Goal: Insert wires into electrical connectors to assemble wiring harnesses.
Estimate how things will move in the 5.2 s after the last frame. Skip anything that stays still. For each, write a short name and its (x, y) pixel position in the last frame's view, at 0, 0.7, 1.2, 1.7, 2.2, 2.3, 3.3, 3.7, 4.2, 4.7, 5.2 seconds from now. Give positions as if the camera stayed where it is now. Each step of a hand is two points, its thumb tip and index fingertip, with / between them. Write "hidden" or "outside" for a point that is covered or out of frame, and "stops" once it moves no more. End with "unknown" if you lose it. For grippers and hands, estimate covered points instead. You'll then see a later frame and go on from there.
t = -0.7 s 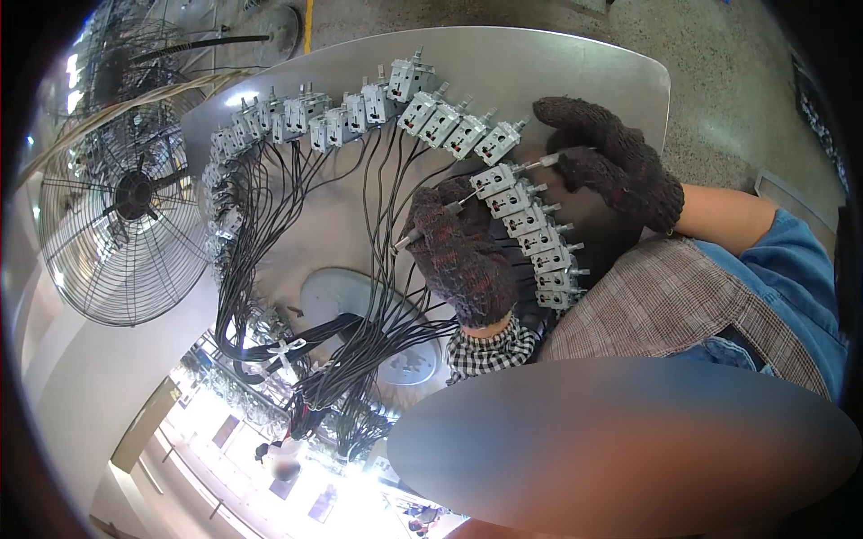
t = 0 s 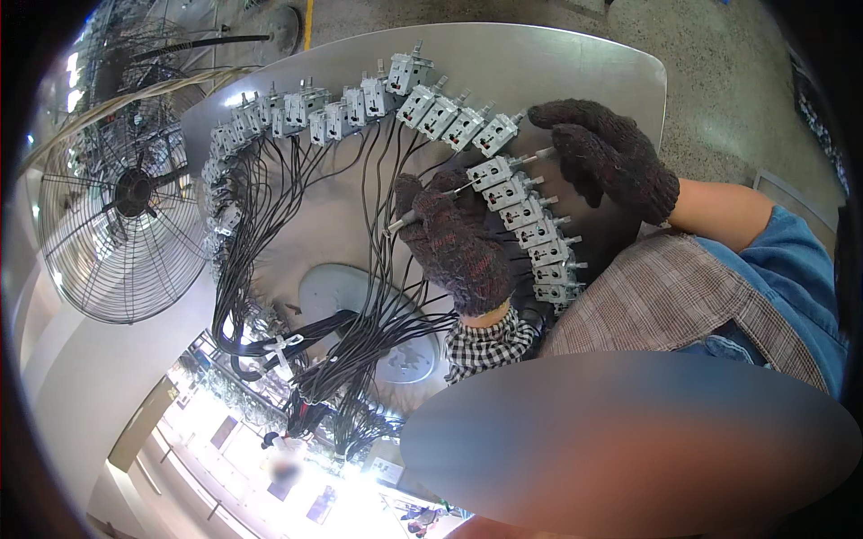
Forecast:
slim metal screwdriver: (427, 210) (427, 211) (429, 212) (429, 213) (435, 223) (442, 232) (446, 229) (443, 228) stops
slim metal screwdriver: (547, 152) (547, 151) (550, 151) (548, 151) (567, 153) (572, 165) (565, 178) stops
left hand: (423, 198)/(439, 169) (417, 193)/(454, 170) (416, 197)/(454, 174) (411, 197)/(464, 166) (423, 214)/(454, 182) (429, 224)/(459, 192) (459, 216)/(467, 193) (442, 220)/(471, 186) (453, 213)/(465, 184) (432, 215)/(470, 190) (438, 212)/(467, 190)
right hand: (564, 135)/(543, 118) (558, 130)/(538, 115) (566, 138)/(543, 100) (562, 140)/(541, 96) (584, 146)/(565, 94) (591, 156)/(570, 105) (572, 184)/(573, 154) (581, 167)/(560, 138) (576, 158)/(552, 129) stops

